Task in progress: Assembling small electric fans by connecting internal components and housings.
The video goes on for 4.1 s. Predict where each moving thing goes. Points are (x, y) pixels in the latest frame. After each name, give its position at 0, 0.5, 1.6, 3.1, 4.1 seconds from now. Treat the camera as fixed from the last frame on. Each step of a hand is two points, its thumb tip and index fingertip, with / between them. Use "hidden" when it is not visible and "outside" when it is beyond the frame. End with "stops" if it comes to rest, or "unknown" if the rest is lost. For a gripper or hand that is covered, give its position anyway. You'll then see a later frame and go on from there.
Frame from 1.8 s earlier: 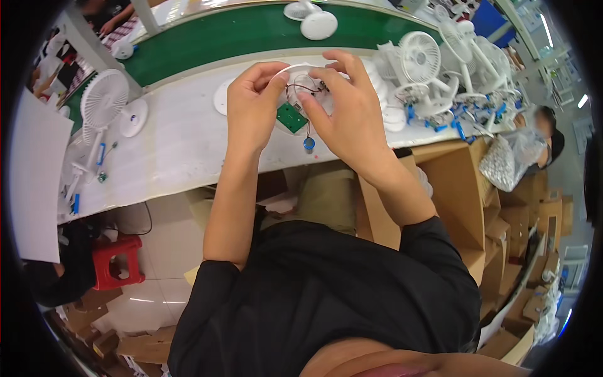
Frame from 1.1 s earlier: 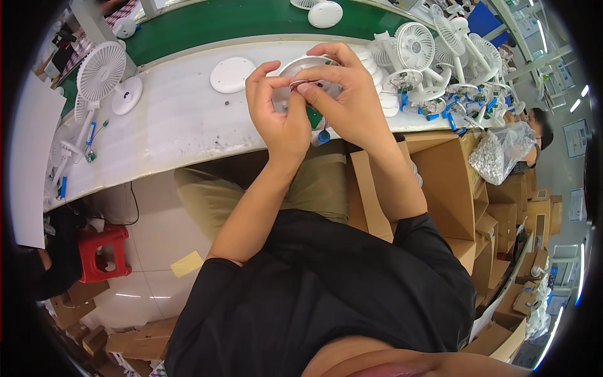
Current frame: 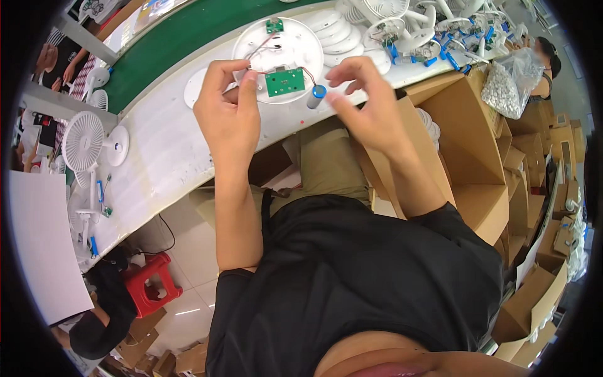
white desk fan: (279, 58) (274, 63) (262, 64) (170, 185) (199, 126)
blue cylindrical battery: (317, 96) (297, 116) (265, 63) (170, 191) hidden
round white base cover: (195, 89) (195, 89) (195, 89) (197, 82) (220, 142)
left hand: (252, 78)/(249, 68) (251, 83)/(246, 74) (249, 75)/(237, 86) (156, 203)/(136, 190) (205, 161)/(186, 132)
right hand: (334, 90)/(332, 76) (315, 114)/(304, 101) (283, 54)/(278, 50) (213, 89)/(206, 66) (221, 132)/(208, 100)

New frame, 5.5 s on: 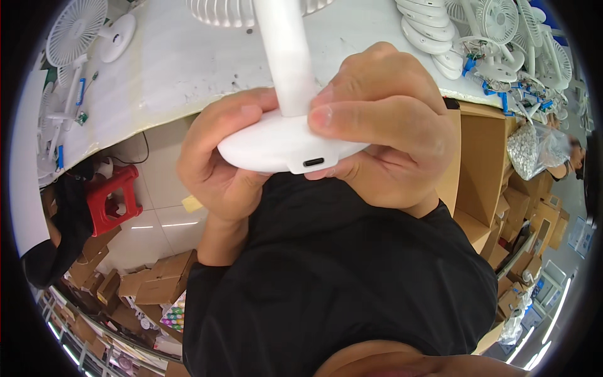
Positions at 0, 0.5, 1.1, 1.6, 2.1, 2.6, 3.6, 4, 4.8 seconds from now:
white desk fan: (292, 108) (304, 85) (307, 99) (305, 95) (324, 80) (282, 45) outside stops
round white base cover: (292, 162) (256, 156) (246, 160) (238, 157) (255, 155) (255, 104) outside stops
left hand: (281, 160)/(264, 107) (119, 147)/(198, 92) (145, 94)/(215, 87) (156, 115)/(239, 131) (174, 130)/(276, 134) (210, 59)/(233, 64) (189, 12)/(195, 9) unknown
right hand: (306, 158)/(308, 126) (288, 179)/(258, 102) (290, 182)/(258, 88) (278, 215)/(256, 80) (292, 221)/(263, 69) (273, 144)/(253, 62) outside outside outside

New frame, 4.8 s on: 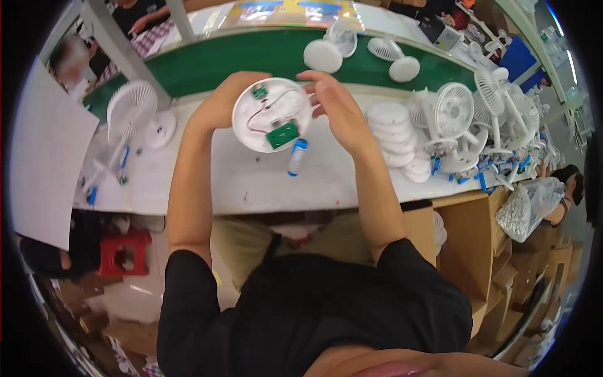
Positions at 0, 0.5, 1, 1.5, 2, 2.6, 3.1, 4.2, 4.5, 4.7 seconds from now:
white desk fan: (272, 114) (282, 198) (282, 236) (282, 237) (270, 236) (250, 247) (249, 240) (315, 222) (310, 229) (302, 223)
blue cylindrical battery: (298, 157) (307, 215) (290, 240) (287, 239) (283, 239) (283, 247) (285, 246) (327, 216) (315, 179) (306, 180)
left hand: (260, 109)/(267, 87) (275, 181)/(267, 154) (293, 211)/(287, 196) (299, 218)/(294, 206) (264, 192)/(260, 188) (259, 191)/(254, 186) (256, 190)/(256, 182) (286, 191)/(288, 184) (286, 186)/(286, 183) (284, 184)/(280, 182)
right hand: (319, 92)/(306, 87) (329, 168)/(312, 153) (322, 194)/(303, 176) (322, 198)/(307, 176) (315, 208)/(305, 182) (278, 191)/(271, 186) (275, 178)/(267, 174) (344, 219)/(342, 200) (334, 186)/(337, 175) (333, 179)/(337, 170)

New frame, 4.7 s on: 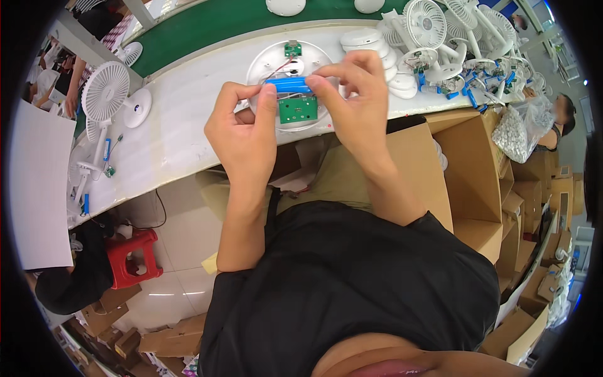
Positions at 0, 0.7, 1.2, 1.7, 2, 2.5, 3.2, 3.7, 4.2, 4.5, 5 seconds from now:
white desk fan: (290, 85) (269, 52) (257, 67) (254, 79) (269, 87) (255, 97) (278, 111) (277, 109) (273, 124) (283, 130) (279, 139)
blue cylindrical battery: (289, 86) (270, 34) (258, 61) (250, 78) (269, 87) (252, 98) (279, 123) hidden hidden hidden hidden
round white base cover: (361, 38) (361, 38) (361, 38) (361, 38) (351, 14) (319, 70) (331, 130) (294, 122) (288, 144) (297, 155) (275, 182)
left hand: (268, 95)/(263, 95) (218, 71)/(214, 66) (234, 77)/(224, 57) (225, 99)/(224, 80) (237, 108)/(245, 89) (227, 123)/(201, 90) (255, 144)/(228, 110) (257, 157)/(234, 122) (274, 172)/(254, 136) (281, 178)/(262, 146) (210, 142)/(250, 146)
right hand: (317, 80)/(319, 71) (300, 42)/(291, 33) (293, 71)/(277, 55) (359, 36)/(364, 31) (343, 27)/(344, 16) (327, 74)/(329, 43) (351, 139)/(360, 90) (316, 123)/(326, 81) (310, 152)/(314, 101) (302, 164)/(291, 121) (290, 178)/(287, 140)

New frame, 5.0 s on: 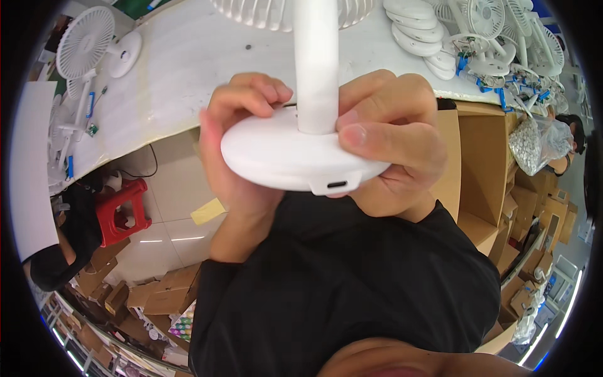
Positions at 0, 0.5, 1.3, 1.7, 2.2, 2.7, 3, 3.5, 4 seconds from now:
white desk fan: (316, 113) (325, 134) (322, 159) (316, 159) (309, 153) (318, 165) (312, 166) (283, 187) (257, 184)
round white base cover: (301, 177) (271, 161) (275, 200) (253, 197) (261, 200) (250, 218) (257, 226) (225, 174) (243, 208)
left hand: (205, 106)/(266, 115) (136, 136)/(213, 111) (215, 153)/(269, 172) (198, 162)/(257, 176) (197, 178)/(266, 185) (176, 190)/(259, 193) (199, 240)/(266, 214) (162, 159)/(204, 108) (159, 169)/(176, 147)
right hand: (321, 170)/(334, 121) (309, 179)/(282, 104) (301, 211)/(265, 107) (286, 221)/(254, 115) (280, 224)/(252, 106) (280, 264)/(229, 109) (279, 258)/(228, 132) (272, 234)/(256, 120) (261, 240)/(185, 185)

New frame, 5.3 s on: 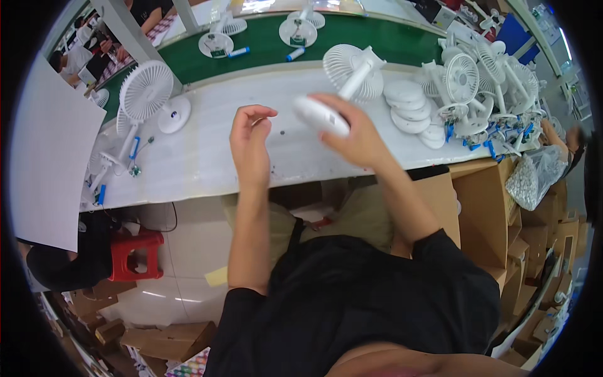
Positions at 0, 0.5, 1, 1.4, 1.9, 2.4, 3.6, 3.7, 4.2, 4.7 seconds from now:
white desk fan: (347, 91) (361, 31) (386, 31) stops
round white base cover: (318, 117) (353, 42) (403, 48) stops
white fan with dangling battery: (300, 29) (300, 29) (256, 32) (244, 38) (347, 87) (367, 60) stops
white fan with dangling battery: (219, 39) (219, 39) (220, 30) (192, 36) stops
white fan with red sticker: hidden hidden hidden hidden outside outside (260, 26) (265, 42) (287, 65) (276, 106)
left hand: (257, 119)/(266, 113) (220, 102)/(217, 103) (221, 104)/(217, 104) (220, 103)/(216, 105) (259, 98)/(263, 95) (221, 79)/(218, 83) (225, 80)/(223, 85) (225, 81)/(223, 86) (216, 109)/(213, 114) (212, 106)/(211, 112)
right hand: (326, 138)/(311, 102) (350, 33)/(354, 20) (246, 38)/(249, 33) (247, 31)/(251, 27) (358, 84)/(359, 73) (356, 42)/(355, 27) (263, 32)/(265, 23) (274, 50)/(272, 38) (298, 66)/(293, 51) (278, 103)/(274, 92)

